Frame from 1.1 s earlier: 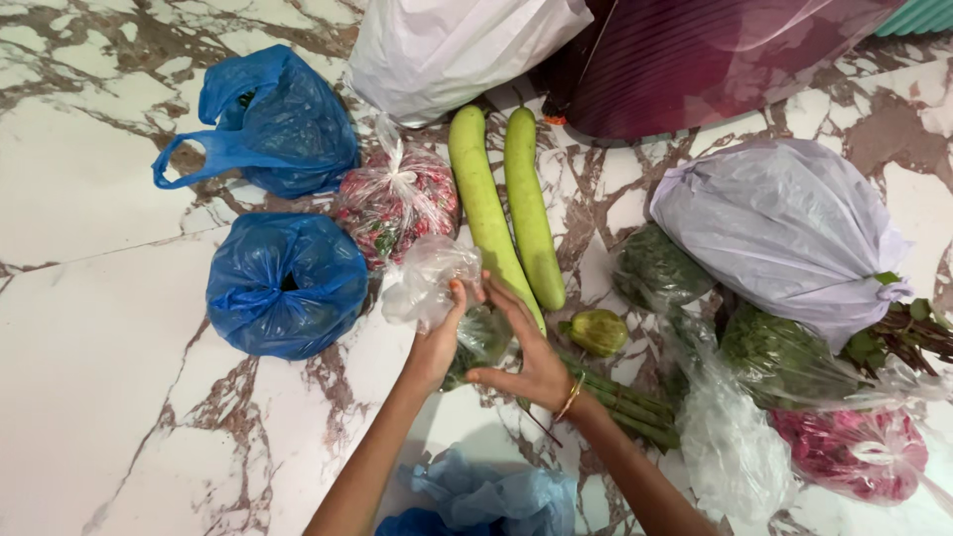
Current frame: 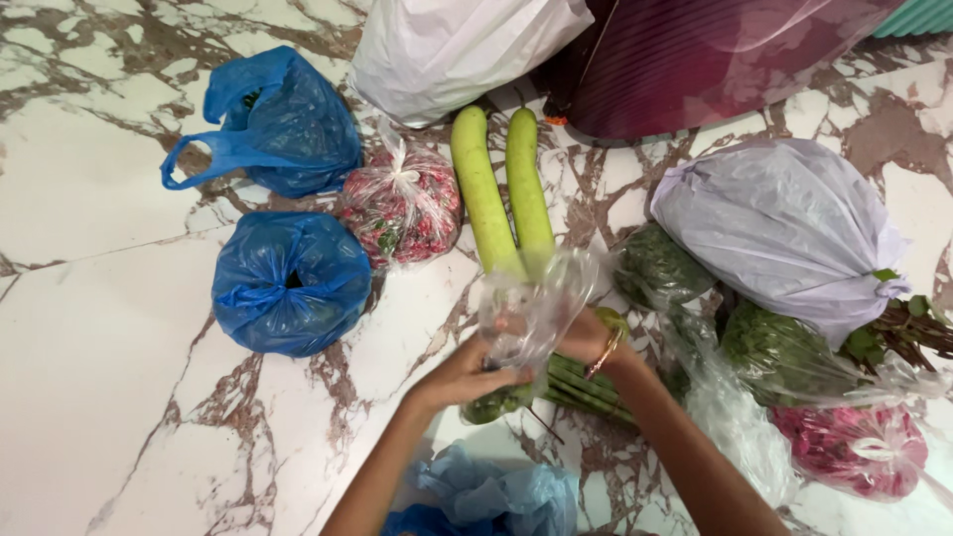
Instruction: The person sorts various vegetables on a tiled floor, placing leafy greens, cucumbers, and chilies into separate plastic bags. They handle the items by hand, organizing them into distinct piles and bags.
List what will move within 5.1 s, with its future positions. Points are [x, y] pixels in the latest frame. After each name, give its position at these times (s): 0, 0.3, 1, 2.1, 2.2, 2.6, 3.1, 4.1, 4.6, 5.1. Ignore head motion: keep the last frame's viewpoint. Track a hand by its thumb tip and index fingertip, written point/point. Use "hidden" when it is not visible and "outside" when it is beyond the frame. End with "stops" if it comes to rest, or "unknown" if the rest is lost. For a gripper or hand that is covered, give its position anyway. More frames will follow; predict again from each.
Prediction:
small clear plastic bag of green vegetables: [506, 372] [514, 403] [476, 375] [486, 378] [486, 379] [474, 382] [470, 381] [488, 391] stops
left hand: [528, 380]/[530, 343] [538, 387]/[545, 392] [448, 332]/[468, 343] [456, 345]/[464, 340] [459, 342]/[470, 333] [439, 324]/[475, 330] [421, 335]/[458, 334] [469, 376]/[465, 366] [474, 367]/[469, 356] [471, 358]/[469, 356]
right hand: [530, 294]/[501, 297] [519, 305]/[520, 282] [518, 345]/[513, 319] [499, 349]/[493, 332] [494, 357]/[491, 340] [477, 376]/[472, 362] [456, 356]/[472, 321] [481, 369]/[483, 355] [491, 368]/[494, 352] [491, 384]/[482, 372]

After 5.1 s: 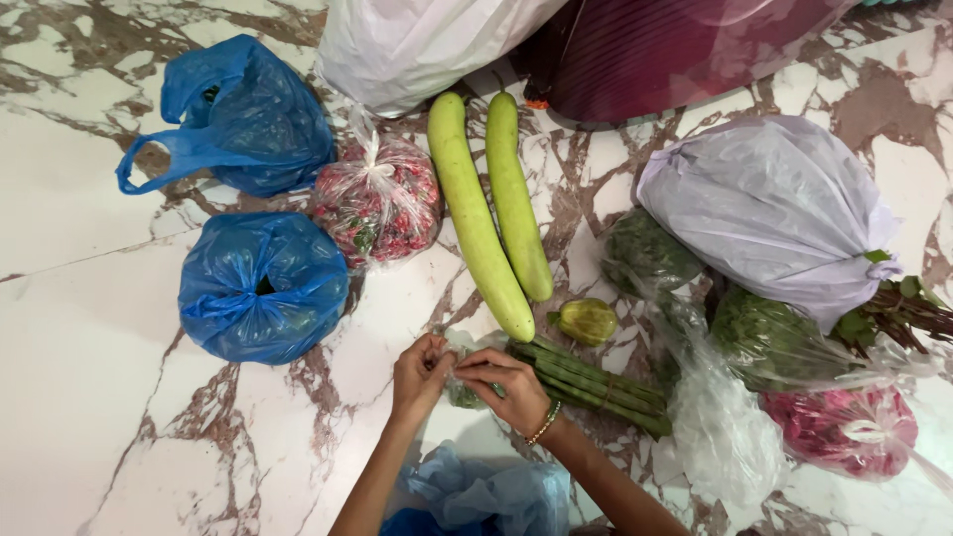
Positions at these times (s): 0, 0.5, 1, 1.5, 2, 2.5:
small clear plastic bag of green vegetables: [468, 387] [476, 389] [476, 399] [482, 400] [476, 400] [474, 395]
left hand: [453, 358]/[451, 355] [462, 364]/[462, 356] [460, 374]/[457, 363] [468, 358]/[477, 362] [466, 357]/[469, 358] [455, 349]/[459, 352]
right hand: [472, 386]/[462, 374] [469, 372]/[475, 354] [469, 360]/[478, 350] [490, 368]/[490, 356] [486, 387]/[487, 357] [473, 386]/[486, 376]

